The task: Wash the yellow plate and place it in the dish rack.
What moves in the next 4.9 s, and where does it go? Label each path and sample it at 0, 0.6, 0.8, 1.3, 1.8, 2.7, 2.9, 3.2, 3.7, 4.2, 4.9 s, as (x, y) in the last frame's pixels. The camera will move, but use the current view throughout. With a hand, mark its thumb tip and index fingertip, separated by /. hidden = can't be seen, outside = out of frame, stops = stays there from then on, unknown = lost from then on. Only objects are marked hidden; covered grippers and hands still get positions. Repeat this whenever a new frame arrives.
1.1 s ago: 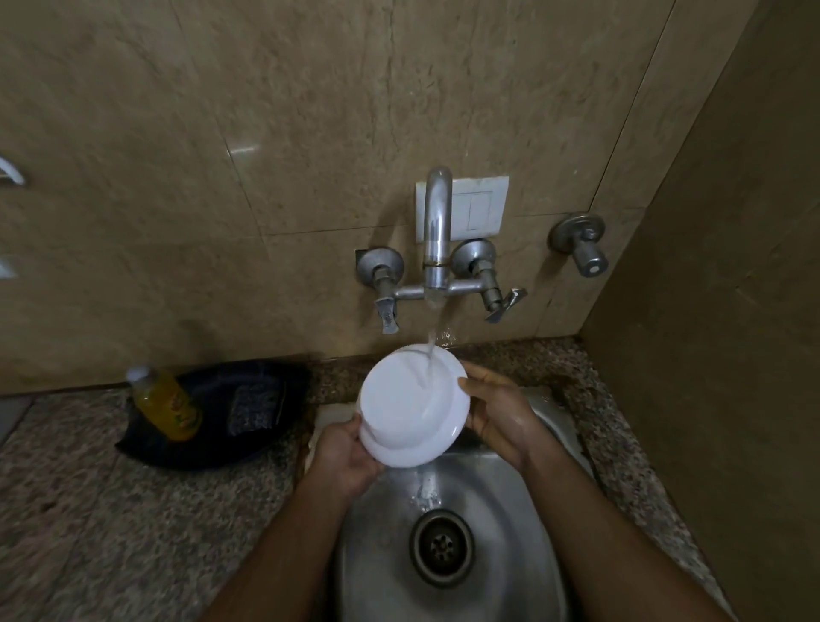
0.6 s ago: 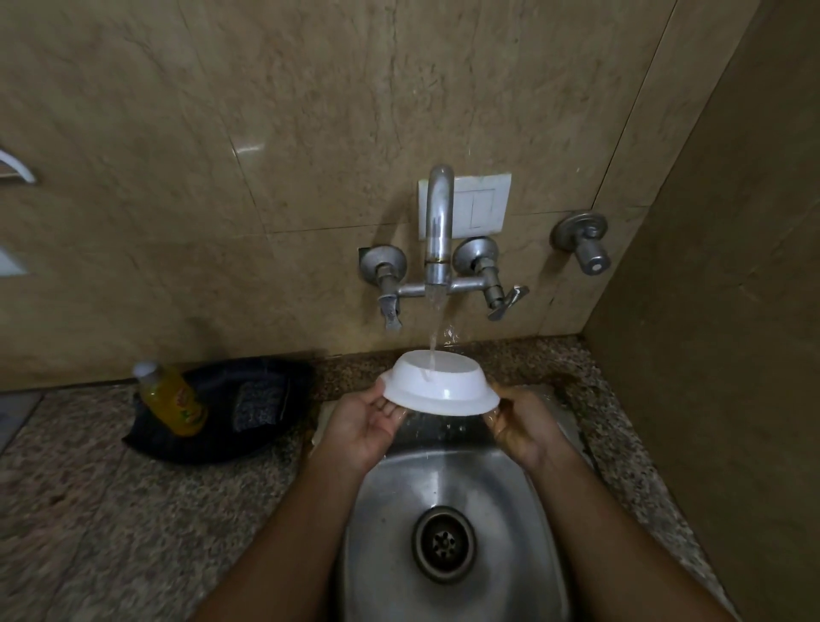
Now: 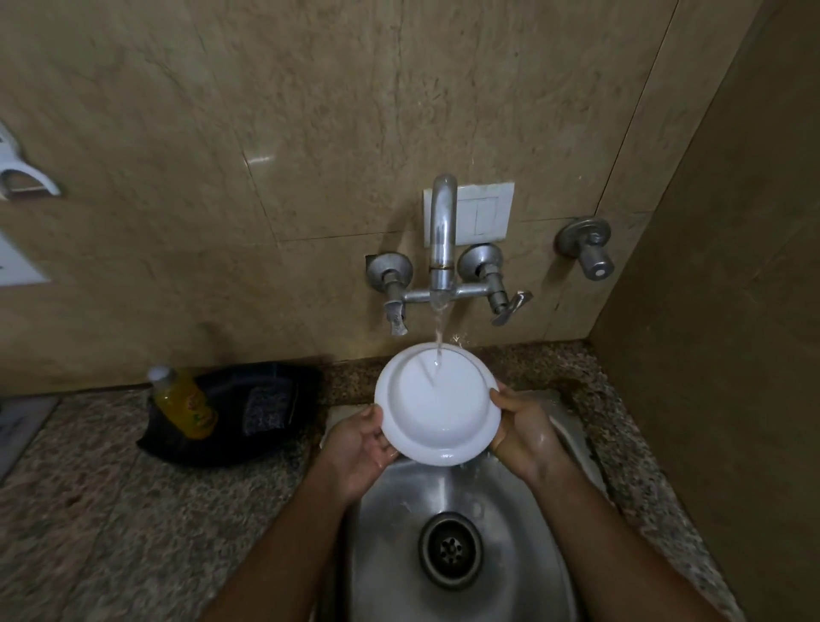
yellow-rimmed white plate: (437, 403) (447, 411) (451, 423) (436, 433) (468, 399) (400, 432) (385, 439) (378, 428) (388, 454) (398, 441) (396, 444)
left hand: (389, 410)/(399, 403) (400, 408)/(422, 445) (404, 419)/(426, 419) (391, 414)/(397, 417) (424, 407)/(432, 384) (339, 432)/(349, 391) (324, 449)/(331, 408) (299, 433)/(310, 384) (317, 455)/(330, 425) (329, 457)/(326, 454) (329, 448)/(319, 452)
right hand: (486, 394)/(476, 376) (511, 375)/(478, 384) (498, 394)/(482, 380) (480, 449)/(460, 422) (504, 311)/(503, 307) (466, 436)/(450, 406) (465, 448)/(443, 408) (476, 462)/(452, 403) (469, 472)/(453, 438) (491, 474)/(464, 427) (479, 475)/(470, 451)

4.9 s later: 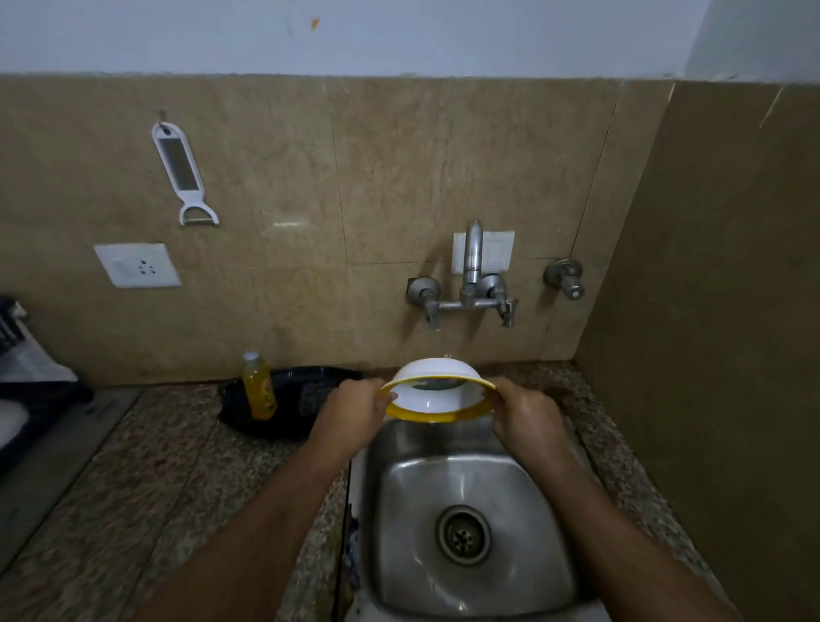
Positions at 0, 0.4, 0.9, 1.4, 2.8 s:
yellow-rimmed white plate: (438, 390) (438, 394) (409, 394) (74, 385) outside
left hand: (394, 389)/(383, 398) (392, 385)/(385, 390) (362, 398)/(348, 419) outside outside
right hand: (495, 413)/(489, 395) (500, 408)/(490, 387) (462, 402)/(454, 389) (153, 389)/(131, 356) outside

